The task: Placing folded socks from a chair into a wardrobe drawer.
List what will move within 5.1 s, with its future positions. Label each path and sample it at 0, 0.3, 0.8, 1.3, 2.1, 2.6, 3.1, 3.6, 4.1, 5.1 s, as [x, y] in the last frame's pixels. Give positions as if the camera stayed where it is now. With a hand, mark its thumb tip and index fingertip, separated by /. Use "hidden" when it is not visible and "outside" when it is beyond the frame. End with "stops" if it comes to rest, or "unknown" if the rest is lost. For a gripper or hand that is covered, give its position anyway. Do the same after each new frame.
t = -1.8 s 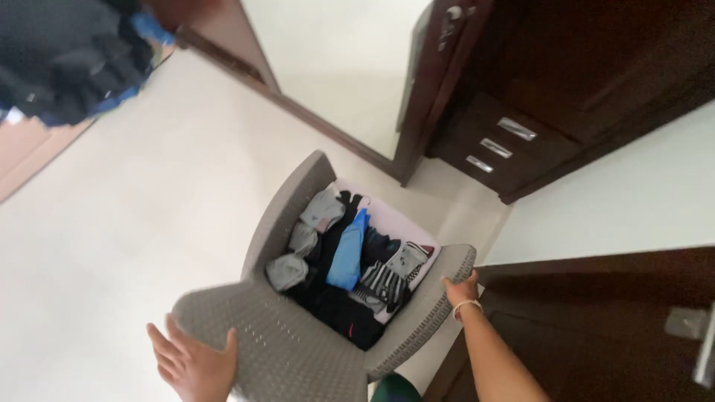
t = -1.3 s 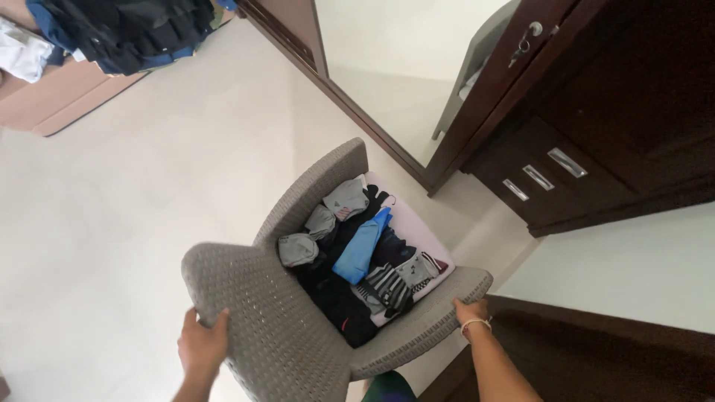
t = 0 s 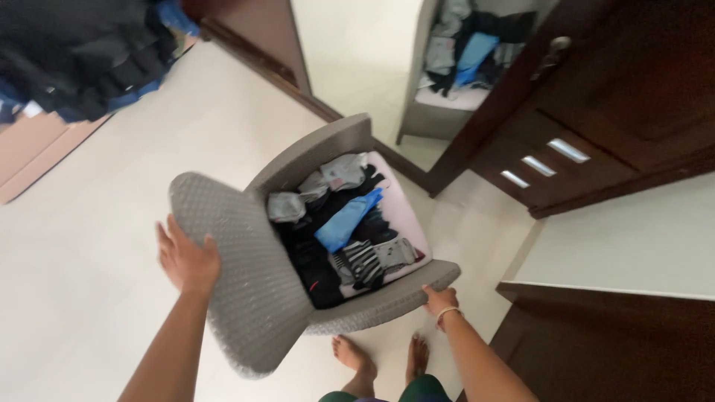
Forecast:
grey woven plastic armchair: [313, 246] [328, 241] stops
dark wooden drawer: [567, 151] [567, 151] [567, 151] [567, 151] [582, 158] [584, 159] [599, 158] [599, 159] [578, 162] [578, 162]
long blue socks: [347, 220] [362, 226] [362, 226] [362, 226] [362, 226] [362, 226] [362, 226] [362, 226] [362, 226] [372, 211]
grey socks with red stripes: [343, 172] [367, 175] stops
left hand: [210, 237]/[173, 218] [324, 227]/[314, 203] [481, 219]/[477, 203] [521, 207]/[518, 190] [560, 185]/[553, 172] [571, 182]/[563, 170] [551, 190]/[542, 178] [541, 190]/[532, 179] [475, 231]/[464, 219] [389, 227]/[382, 213]
right hand: [423, 287]/[444, 291] [445, 266]/[463, 265] [511, 226]/[509, 224] [557, 169]/[554, 166] [568, 177]/[563, 174] [564, 189]/[554, 193] [579, 181]/[562, 189] [571, 191]/[554, 201] [502, 208]/[492, 218] [457, 205]/[450, 213]

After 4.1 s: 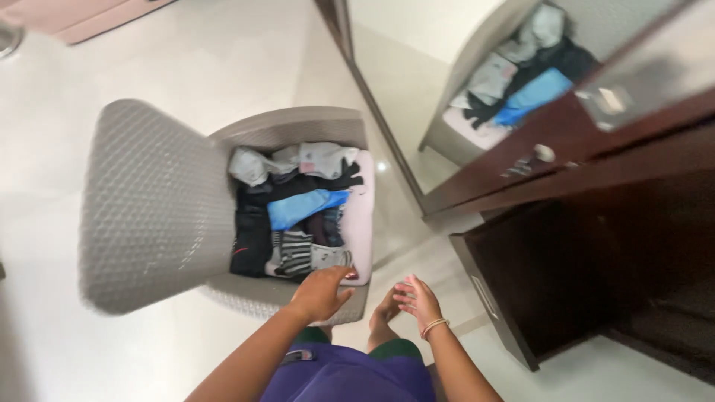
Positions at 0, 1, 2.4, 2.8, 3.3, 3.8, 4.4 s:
long blue socks: [304, 207] [299, 207] [283, 220] [296, 218] [431, 276] [518, 309] [548, 240]
left hand: [351, 293]/[352, 274] [309, 230]/[313, 212] [242, 252]/[240, 250] [238, 246]/[241, 240] [344, 231]/[349, 235] [456, 263]/[450, 257] [509, 200]/[502, 203]
right hand: [415, 277]/[405, 280] [363, 252]/[357, 255] [334, 202]/[336, 202] [372, 215]/[370, 215] [515, 335]/[515, 334] [590, 359]/[613, 373] [588, 288]/[595, 295]

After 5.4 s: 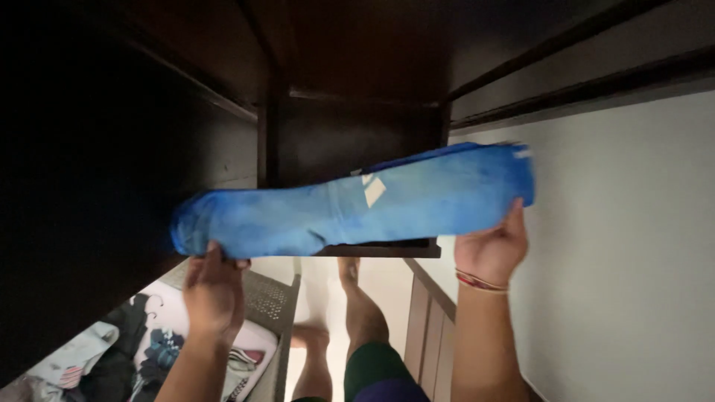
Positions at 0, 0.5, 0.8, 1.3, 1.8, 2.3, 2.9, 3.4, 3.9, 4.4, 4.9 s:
long blue socks: [355, 207] [382, 218] [393, 223] [384, 219] [320, 186] [314, 173] [346, 165] [366, 163] [370, 156] [365, 154] [363, 172]
left hand: [213, 241]/[224, 240] [197, 246]/[209, 250] [199, 249]/[216, 251] [197, 254]/[213, 248] [225, 210]/[237, 210] [242, 194]/[247, 189] [333, 189]/[317, 171] [346, 235]/[342, 221] [334, 240]/[332, 226] [330, 244]/[328, 229] [293, 285]/[296, 271]
right hand: [516, 199]/[506, 176] [587, 210]/[573, 184] [600, 211]/[585, 194] [582, 207]/[570, 180] [431, 191]/[433, 179] [400, 183]/[406, 178] [380, 213]/[390, 201] [357, 196]/[338, 184] [365, 178]/[340, 174] [396, 178]/[371, 159] [328, 249]/[334, 221]

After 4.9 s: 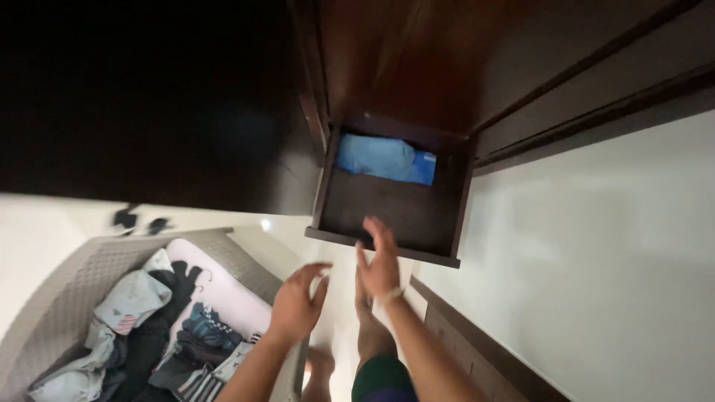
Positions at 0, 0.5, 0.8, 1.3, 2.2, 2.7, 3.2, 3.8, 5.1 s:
grey socks with red stripes: [131, 301] [131, 301] [131, 301] [131, 301] [131, 301] [95, 297] [130, 346] [268, 352] [365, 274]
left hand: [325, 284]/[328, 270] [206, 383]/[206, 366] outside outside [152, 308]/[143, 287] [119, 311]/[107, 303] outside/[118, 401] [213, 379]/[241, 356] [307, 279]/[307, 270]
right hand: [358, 249]/[368, 223] [265, 342]/[255, 313] [202, 385]/[189, 359] outside/[161, 376] [129, 383]/[129, 352] [138, 376]/[138, 346] [165, 334]/[180, 319] [286, 353]/[278, 331] [429, 275]/[421, 268]

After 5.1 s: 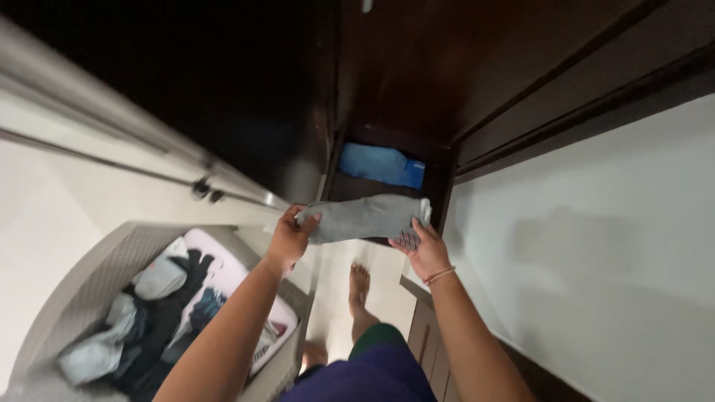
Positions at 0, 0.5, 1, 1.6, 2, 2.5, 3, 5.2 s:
grey socks with red stripes: [363, 218] [385, 180] [390, 161] [371, 163] [368, 163] [374, 159] [370, 153] [391, 170]
left hand: [318, 216]/[318, 213] [341, 178]/[337, 160] [355, 193]/[363, 158] [353, 191]/[350, 162] [354, 203]/[337, 172] [369, 194]/[348, 163] [360, 201]/[372, 162] unknown
right hand: [415, 221]/[409, 217] [427, 182]/[424, 175] [421, 180]/[429, 168] [374, 170]/[372, 156] [379, 169]/[389, 160] [381, 165]/[391, 159] [390, 177]/[402, 149] [205, 313]/[199, 291]

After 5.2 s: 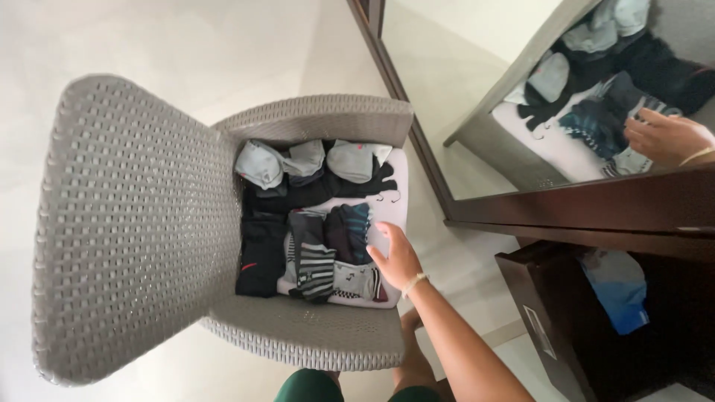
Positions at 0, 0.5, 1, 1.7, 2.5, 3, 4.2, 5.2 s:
grey ankle socks with black lettering: [352, 161] [349, 163] [373, 172] outside outside [682, 350] [670, 309] [634, 289]
right hand: [370, 249]/[380, 225] [356, 180]/[375, 173] [382, 191]/[386, 187] outside/[634, 389] outside [686, 382]/[681, 367] [666, 329]/[679, 317] [620, 335]/[635, 328]

